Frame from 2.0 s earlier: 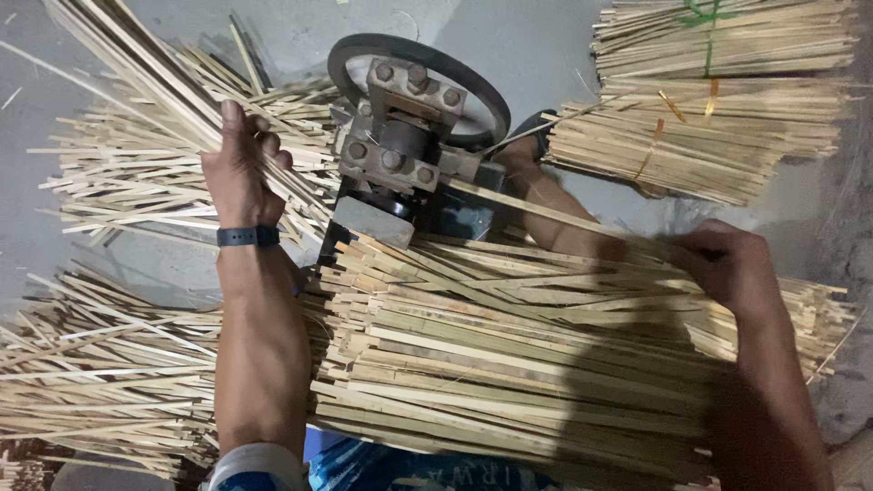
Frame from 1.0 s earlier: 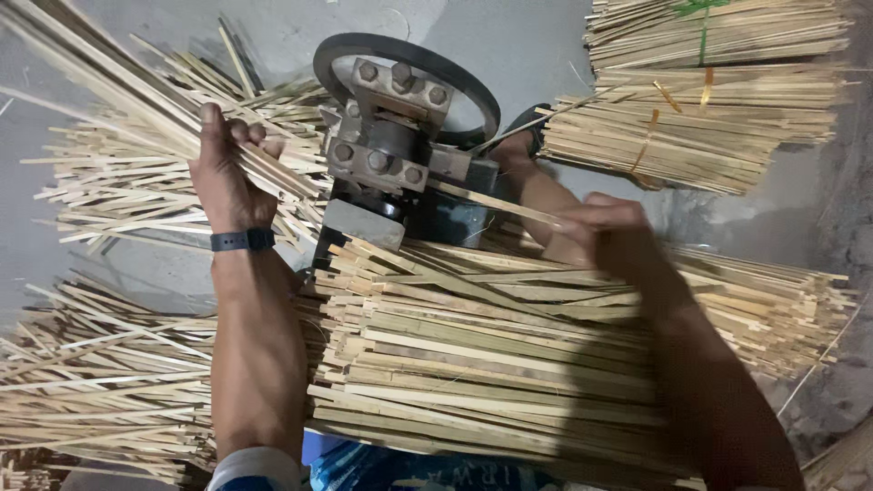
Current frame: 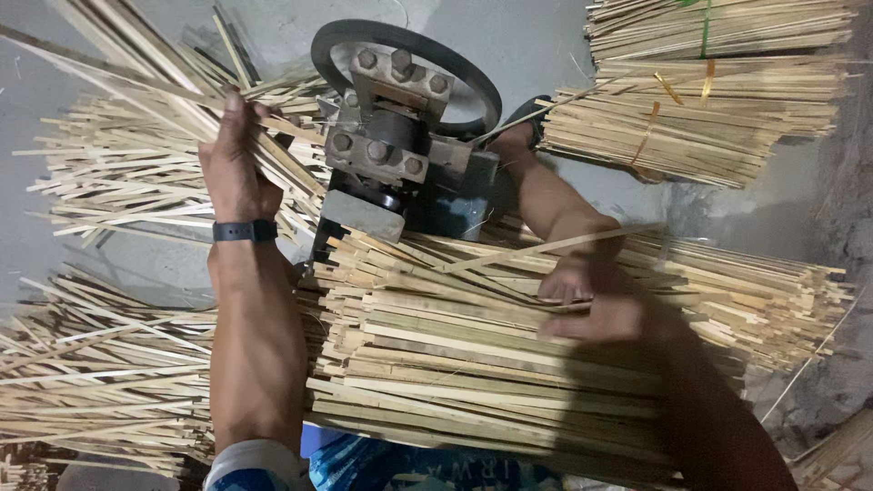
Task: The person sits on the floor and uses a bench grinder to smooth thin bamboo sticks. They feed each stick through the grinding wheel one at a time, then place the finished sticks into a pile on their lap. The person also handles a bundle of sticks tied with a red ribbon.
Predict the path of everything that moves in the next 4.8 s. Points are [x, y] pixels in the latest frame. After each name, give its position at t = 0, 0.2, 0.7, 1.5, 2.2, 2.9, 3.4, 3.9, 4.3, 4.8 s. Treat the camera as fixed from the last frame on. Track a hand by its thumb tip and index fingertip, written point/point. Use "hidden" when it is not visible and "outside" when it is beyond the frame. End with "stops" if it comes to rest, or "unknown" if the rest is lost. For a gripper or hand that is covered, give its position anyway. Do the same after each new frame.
bundle of thin bamboo strips: [184, 93] [156, 94] [183, 89] [196, 92] [190, 79] [149, 91] [201, 96] [177, 86] [158, 91] [199, 88]
thin bamboo strip: [552, 247] [551, 243] [571, 214] [169, 86] hidden hidden hidden hidden hidden hidden
thin bamboo strip: hidden hidden hidden [545, 268] [516, 204] hidden hidden hidden hidden hidden
thin bamboo strip: hidden hidden hidden hidden hidden [550, 210] [249, 110] [164, 78] hidden hidden
thin bamboo strip: hidden hidden hidden hidden hidden hidden hidden [547, 251] [539, 210] [171, 80]
left hand: [234, 96]/[239, 93] [209, 95]/[225, 104] [241, 102]/[231, 87] [250, 99]/[249, 91] [256, 101]/[248, 91] [203, 96]/[220, 103] [262, 105]/[267, 105] [230, 98]/[246, 102] [222, 98]/[238, 111] [261, 100]/[272, 103]
right hand: [544, 316]/[548, 286] [527, 255]/[527, 231] [590, 215]/[586, 218] [547, 277]/[549, 266] [516, 224]/[517, 204] [542, 211]/[542, 209] [509, 300]/[514, 287] [560, 252]/[551, 247] [531, 221]/[527, 202] [587, 215]/[587, 231]

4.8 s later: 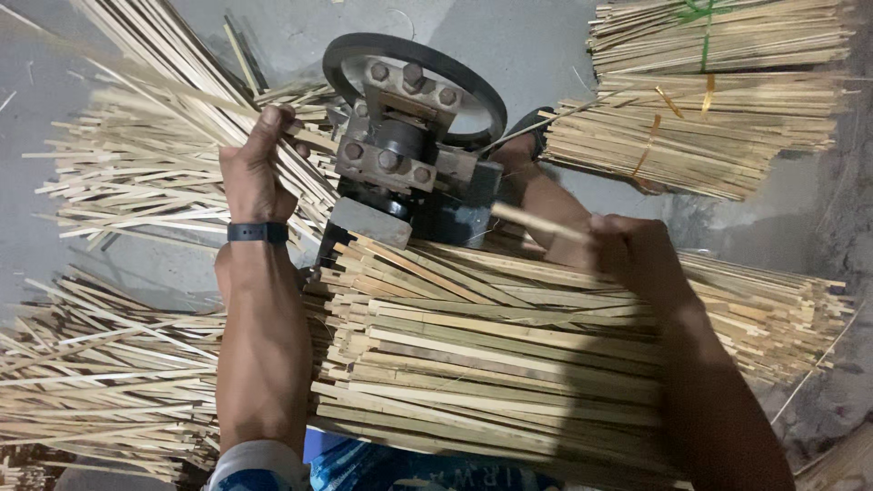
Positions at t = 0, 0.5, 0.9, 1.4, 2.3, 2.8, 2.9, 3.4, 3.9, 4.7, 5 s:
bundle of thin bamboo strips: [211, 98] [155, 105] [209, 99] [194, 94] [193, 95] [207, 91] [207, 93] [175, 97] [199, 95] stops
thin bamboo strip: [593, 241] [532, 215] [385, 166] [181, 88] hidden hidden hidden hidden hidden hidden hidden
thin bamboo strip: hidden hidden hidden [553, 264] [572, 232] [244, 111] [185, 86] hidden hidden hidden hidden
thin bamboo strip: hidden hidden hidden hidden [544, 255] [556, 251] [577, 246] [545, 218] [184, 97] hidden hidden
thin bamboo strip: hidden hidden hidden hidden hidden hidden hidden hidden [553, 252] [558, 231] [220, 98]
left hand: [271, 110]/[281, 113] [213, 111]/[231, 115] [281, 121]/[284, 121] [257, 113]/[265, 114] [257, 114]/[256, 106] [279, 119]/[284, 118] [272, 118]/[279, 118] [242, 115]/[239, 107] [252, 110]/[262, 110] [273, 121]/[266, 107] [274, 123]/[275, 114]
right hand: [589, 226]/[589, 242] [524, 205]/[535, 216] [516, 227]/[528, 212] [540, 265]/[534, 254] [599, 237]/[598, 245] [569, 255]/[569, 250] [590, 249]/[587, 245] [541, 239]/[544, 220] [569, 251]/[567, 249] [547, 247]/[548, 234] [531, 265]/[533, 256]

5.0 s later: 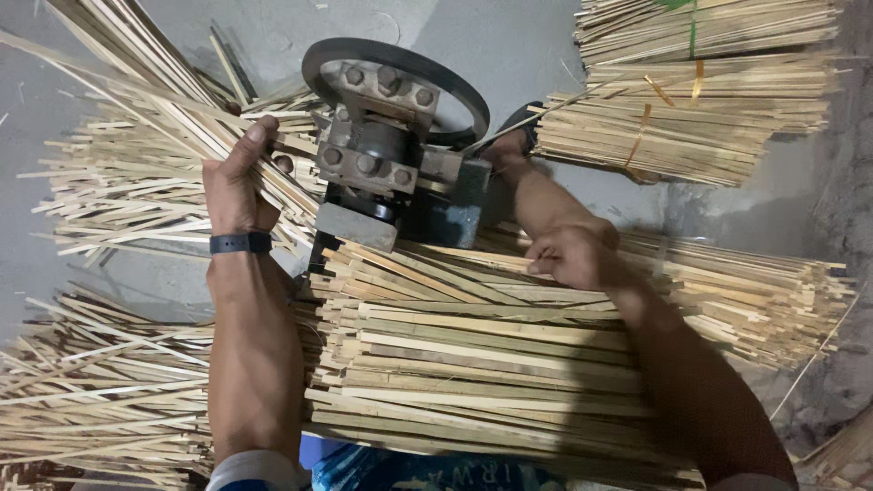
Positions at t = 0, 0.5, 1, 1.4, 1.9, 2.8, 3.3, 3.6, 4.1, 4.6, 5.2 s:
bundle of thin bamboo strips: [188, 104] [142, 118] [184, 110] [184, 107] [143, 118] [153, 115] [154, 115] [185, 112] [153, 117] [147, 115] [187, 111]
thin bamboo strip: hidden [575, 224] [554, 224] [173, 101] hidden hidden hidden hidden hidden hidden hidden
thin bamboo strip: hidden hidden hidden [542, 271] [575, 222] hidden hidden hidden hidden hidden hidden
thin bamboo strip: hidden hidden hidden hidden hidden [556, 265] [576, 223] [374, 164] [138, 99] hidden hidden
thin bamboo strip: hidden hidden hidden hidden hidden hidden hidden hidden [566, 271] [590, 245] [364, 163]
left hand: [260, 131]/[261, 122] [209, 135]/[208, 122] [254, 129]/[253, 120] [251, 124]/[267, 127] [199, 126]/[201, 116] [207, 119]/[228, 124] [223, 123]/[225, 123] [261, 127]/[268, 120] [223, 124]/[240, 128] [211, 125]/[224, 131] [265, 131]/[269, 132]
right hand: [526, 260]/[528, 252] [614, 227]/[608, 222] [558, 238]/[558, 226] [539, 271]/[537, 262] [596, 229]/[591, 217] [564, 267]/[562, 260] [587, 224]/[579, 223] [548, 252]/[548, 243] [558, 272]/[561, 271] [640, 242]/[637, 247] [537, 254]/[538, 240]

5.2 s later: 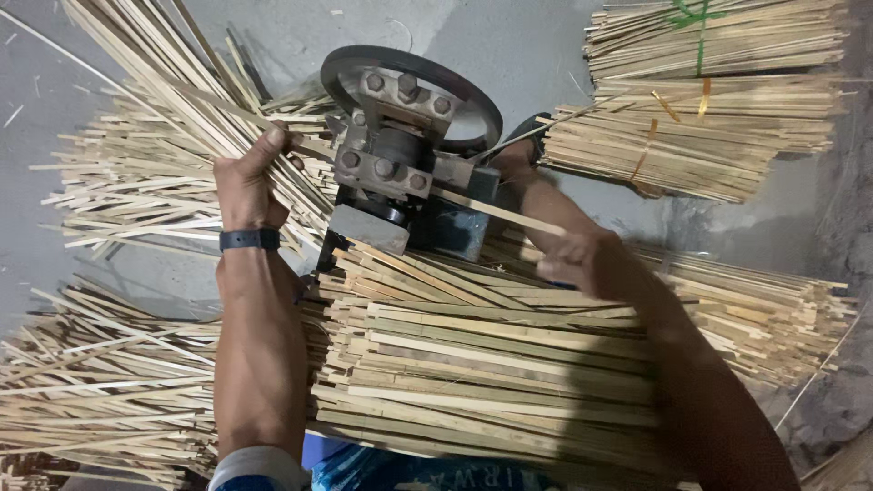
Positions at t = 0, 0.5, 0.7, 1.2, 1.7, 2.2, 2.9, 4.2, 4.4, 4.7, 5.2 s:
bundle of thin bamboo strips: [205, 109] [168, 115] [162, 115] [173, 108] [179, 108] [162, 117] [214, 101] [230, 103] [230, 108] [196, 116] outside
thin bamboo strip: [375, 166] [154, 95] hidden hidden hidden hidden hidden hidden hidden hidden hidden
thin bamboo strip: hidden hidden [565, 274] [579, 232] [280, 140] hidden hidden hidden hidden hidden hidden
thin bamboo strip: hidden hidden hidden hidden hidden [565, 238] [289, 134] hidden hidden hidden hidden
thin bamboo strip: hidden hidden hidden hidden hidden hidden hidden [440, 185] [325, 141] [229, 120] hidden
left hand: [280, 131]/[283, 133] [240, 123]/[249, 123] [224, 124]/[235, 126] [244, 127]/[248, 127] [254, 125]/[255, 122] [210, 109]/[219, 103] [271, 131]/[275, 129] [292, 134]/[280, 125] [291, 124]/[282, 117] [213, 100]/[223, 99] [74, 374]/[26, 428]
right hand: [542, 262]/[543, 248] [569, 284]/[565, 278] [584, 272]/[578, 263] [611, 231]/[609, 239] [522, 250]/[530, 235] [578, 242]/[571, 240] [509, 284]/[510, 272] [515, 228]/[513, 205] [485, 244]/[484, 230] [489, 262]/[489, 251] [497, 258]/[494, 251]

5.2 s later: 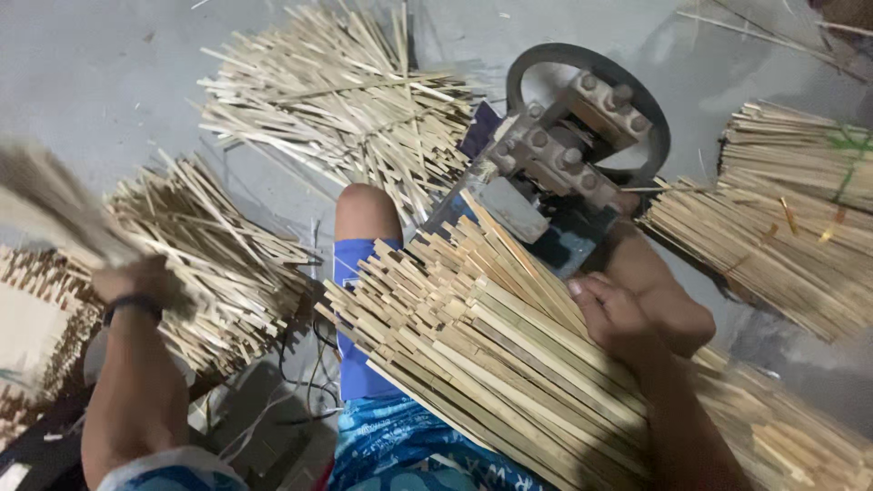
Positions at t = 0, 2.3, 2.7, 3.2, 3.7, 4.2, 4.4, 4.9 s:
large stack of flat bamboo strips: [518, 361] [518, 361] [555, 396] [541, 391] [548, 383] [548, 384] [547, 376] [590, 376]
left hand: [170, 231]/[115, 259] [436, 483]/[447, 379] [491, 394]/[506, 294] [522, 367]/[489, 295] [528, 353]/[539, 277] [531, 341]/[542, 264] [532, 361]/[541, 279] [480, 293]/[479, 272]
right hand: [575, 291]/[573, 283] [556, 358]/[573, 325] [551, 420]/[581, 318] [549, 369]/[544, 308] [567, 315]/[573, 296] [575, 300]/[571, 304] [581, 324]/[579, 298] [595, 340]/[601, 328]

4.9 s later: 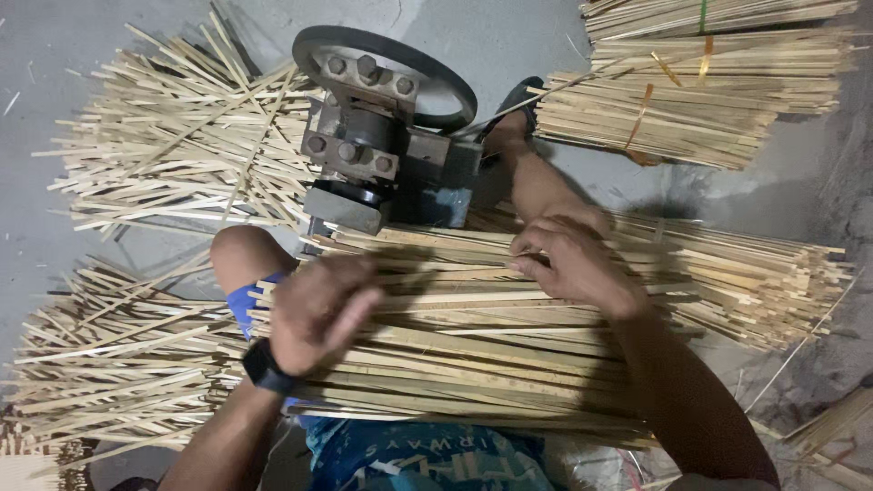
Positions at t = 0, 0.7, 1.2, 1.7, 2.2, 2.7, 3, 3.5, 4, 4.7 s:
thin bamboo strip: hidden [549, 206] [239, 114] [137, 89] [150, 96] [188, 75] [194, 73] [188, 68] [175, 60] [171, 65]
thin bamboo strip: hidden hidden hidden [536, 233] [552, 215] [518, 202] [507, 196] [453, 182] [168, 81] [186, 65]
thin bamboo strip: hidden hidden hidden hidden hidden hidden hidden hidden [535, 229] [340, 143]
left hand: [370, 291]/[364, 271] [223, 115]/[233, 117] [242, 89]/[255, 93] [195, 85]/[211, 79] [198, 102]/[217, 93] [233, 101]/[244, 113] [246, 104]/[254, 113] [243, 101]/[254, 110] [213, 91]/[243, 91] [229, 99]/[250, 111]
right hand: [514, 271]/[517, 257] [566, 205]/[561, 205] [505, 247]/[505, 235] [522, 252]/[517, 237] [553, 210]/[549, 211] [514, 201]/[516, 199] [508, 199]/[509, 195] [474, 206]/[481, 179] [536, 228]/[536, 228] [508, 239]/[510, 225]

